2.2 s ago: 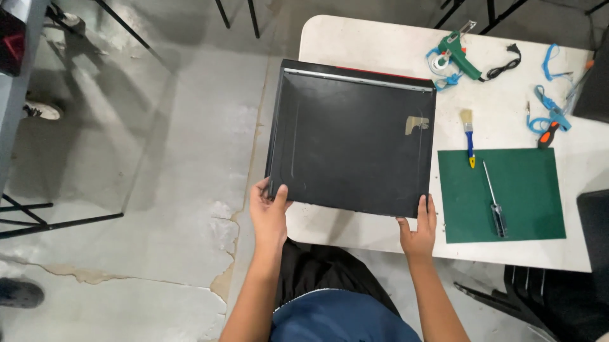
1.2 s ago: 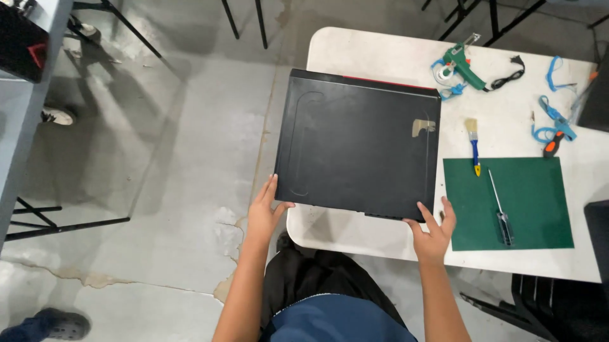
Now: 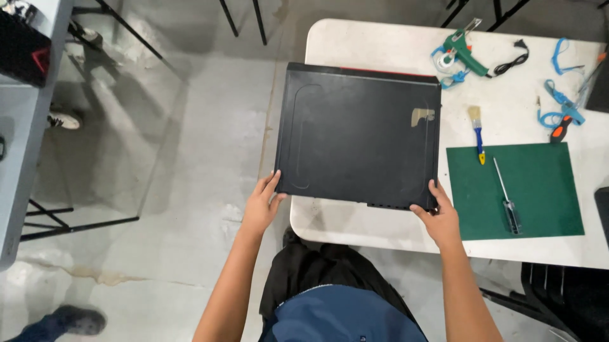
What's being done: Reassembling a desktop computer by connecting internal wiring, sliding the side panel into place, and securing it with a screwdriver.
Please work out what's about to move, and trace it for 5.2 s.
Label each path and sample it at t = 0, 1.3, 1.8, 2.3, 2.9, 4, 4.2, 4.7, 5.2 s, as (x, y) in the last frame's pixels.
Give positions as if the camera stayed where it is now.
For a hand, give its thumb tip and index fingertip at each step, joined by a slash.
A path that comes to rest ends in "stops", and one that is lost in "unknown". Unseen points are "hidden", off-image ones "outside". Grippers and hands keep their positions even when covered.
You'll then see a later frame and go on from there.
left hand: (285, 194)/(279, 171) (295, 73)/(293, 59) (285, 67)/(288, 60) (290, 199)/(272, 161) (296, 195)/(278, 157) (293, 176)/(280, 163) (294, 178)/(277, 167) (343, 206)/(337, 177) (335, 223)/(374, 208)
right hand: (414, 207)/(434, 181) (417, 209)/(435, 185) (416, 209)/(435, 188) (410, 203)/(438, 179) (414, 205)/(439, 183) (428, 195)/(441, 183) (428, 195)/(442, 184) (355, 176)/(323, 173) (368, 201)/(360, 169)

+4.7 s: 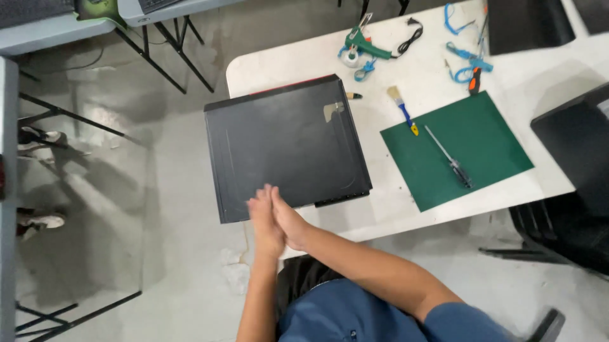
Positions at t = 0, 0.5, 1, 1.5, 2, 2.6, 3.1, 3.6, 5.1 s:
screwdriver with clear black handle: (450, 160) (450, 160) (450, 160) (450, 157) (465, 189) (380, 261) (327, 310) (331, 319) (331, 300)
small metal screw: hidden hidden (403, 185) (400, 183) hidden hidden (295, 269) (305, 268) (310, 261)
left hand: (273, 219)/(261, 194) (246, 238)/(293, 212) (389, 218)/(391, 212) (398, 192)/(398, 190) (365, 232)/(362, 227) (328, 242)/(330, 239) (291, 265)/(294, 249) (302, 265)/(301, 249) (306, 255)/(307, 254)
right hand: (275, 188)/(255, 194) (295, 206)/(284, 180) (462, 191)/(473, 182) (452, 180)/(463, 171) (460, 202)/(461, 204) (386, 279)/(380, 272) (340, 327)/(333, 318) (344, 328)/(329, 328) (332, 321)/(335, 310)

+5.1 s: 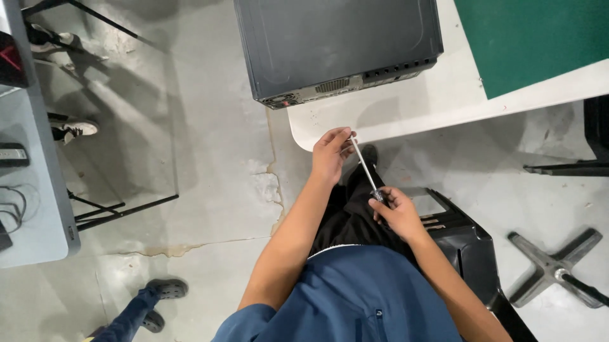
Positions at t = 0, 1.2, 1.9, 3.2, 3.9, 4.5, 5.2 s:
screwdriver with clear black handle: (372, 182) (386, 208) (384, 211) (405, 173) (424, 124) (421, 120) (418, 121)
small metal screw: (353, 135) (376, 158) (370, 162) (402, 120) (417, 65) (415, 61) (411, 61)
left hand: (349, 130)/(349, 131) (373, 156)/(372, 156) (368, 161)/(367, 161) (401, 114)/(398, 114) (391, 66)/(402, 48) (389, 65)/(399, 49) (398, 84)/(391, 83)
right hand: (372, 202)/(375, 193) (389, 222)/(384, 224) (387, 227)/(386, 224) (406, 189)/(400, 191) (423, 141)/(421, 158) (422, 137)/(418, 150) (421, 142)/(421, 143)

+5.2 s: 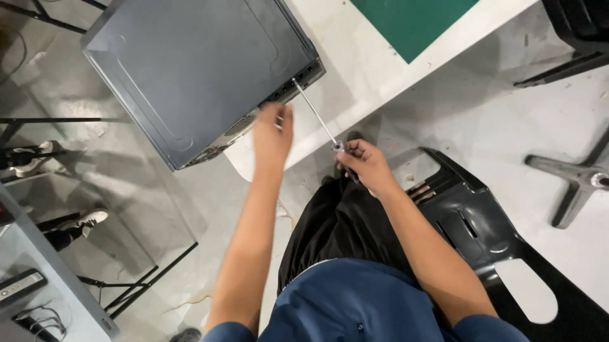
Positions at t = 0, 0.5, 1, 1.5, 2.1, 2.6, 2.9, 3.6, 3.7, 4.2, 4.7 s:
screwdriver with clear black handle: (329, 134) (332, 129) (333, 125) (335, 124) (337, 124) (326, 123) (332, 121) (368, 121) (397, 127) (454, 133) (460, 121)
small metal screw: (294, 81) (295, 78) (295, 77) (296, 72) (300, 70) (289, 68) (296, 66) hidden hidden hidden hidden
left hand: (291, 108)/(287, 108) (321, 106)/(319, 110) (322, 98)/(319, 101) (321, 92)/(317, 95) (317, 89)/(315, 90) (310, 87)/(312, 87) (314, 85)/(312, 89) (338, 124)/(337, 117) (351, 102)/(348, 99) (344, 6)/outside (391, 56)/(393, 48)
right hand: (340, 154)/(343, 153) (338, 166)/(356, 146) (347, 162)/(364, 146) (346, 155)/(362, 143) (350, 147)/(355, 142) (327, 151)/(344, 140) (351, 137)/(342, 142) (381, 133)/(375, 137) (405, 145)/(401, 146) (460, 150)/(452, 155) (467, 133)/(458, 141)

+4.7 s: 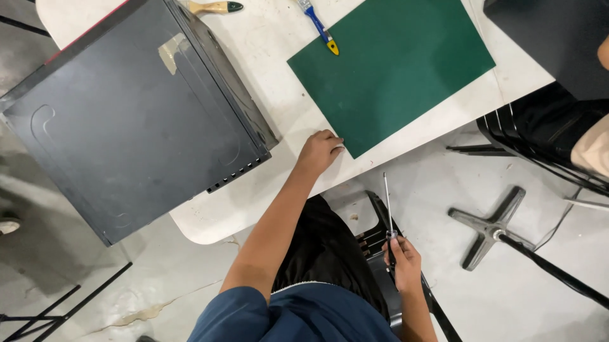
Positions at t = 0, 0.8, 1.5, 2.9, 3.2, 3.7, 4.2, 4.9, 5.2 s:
screwdriver with clear black handle: (390, 226) (281, 238) (181, 319) (183, 285) (180, 285) (176, 283) (176, 282) (174, 281) (179, 273)
small metal screw: (342, 145) (219, 208) (110, 299) (135, 252) (139, 248) (128, 253) (127, 252) (127, 248) (134, 241)
left hand: (341, 148)/(343, 141) (222, 206)/(224, 204) (119, 291)/(121, 291) (139, 249)/(142, 249) (142, 247)/(147, 240) (114, 253)/(147, 240) (117, 246)/(150, 235) (136, 248)/(147, 239) (142, 244)/(146, 237)
right hand: (394, 240)/(387, 244) (303, 265)/(295, 261) (198, 333)/(193, 341) (196, 301)/(195, 296) (192, 302)/(189, 297) (188, 298)/(186, 292) (186, 297)/(185, 291) (185, 301)/(188, 292) (188, 302)/(200, 284)

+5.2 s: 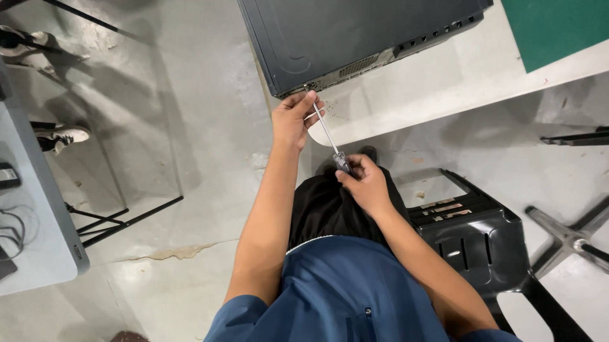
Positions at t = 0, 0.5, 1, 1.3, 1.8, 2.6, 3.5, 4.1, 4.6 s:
screwdriver with clear black handle: (332, 143) (331, 143) (336, 138) (332, 143) (330, 140) (331, 130) (329, 137) (332, 131) (327, 135)
left hand: (311, 94)/(310, 94) (321, 103)/(320, 104) (320, 105)/(319, 102) (316, 101)/(320, 97) (318, 101)/(314, 103) (282, 54)/(252, 41) (281, 52)/(252, 41) (277, 48)/(248, 39) (277, 48)/(247, 38)
right hand: (337, 173)/(347, 162) (332, 179)/(346, 165) (336, 176)/(350, 164) (352, 159)/(328, 167) (328, 169)/(341, 157) (335, 158)/(347, 157) (320, 164)/(339, 160) (335, 155)/(352, 154) (326, 162)/(343, 158)

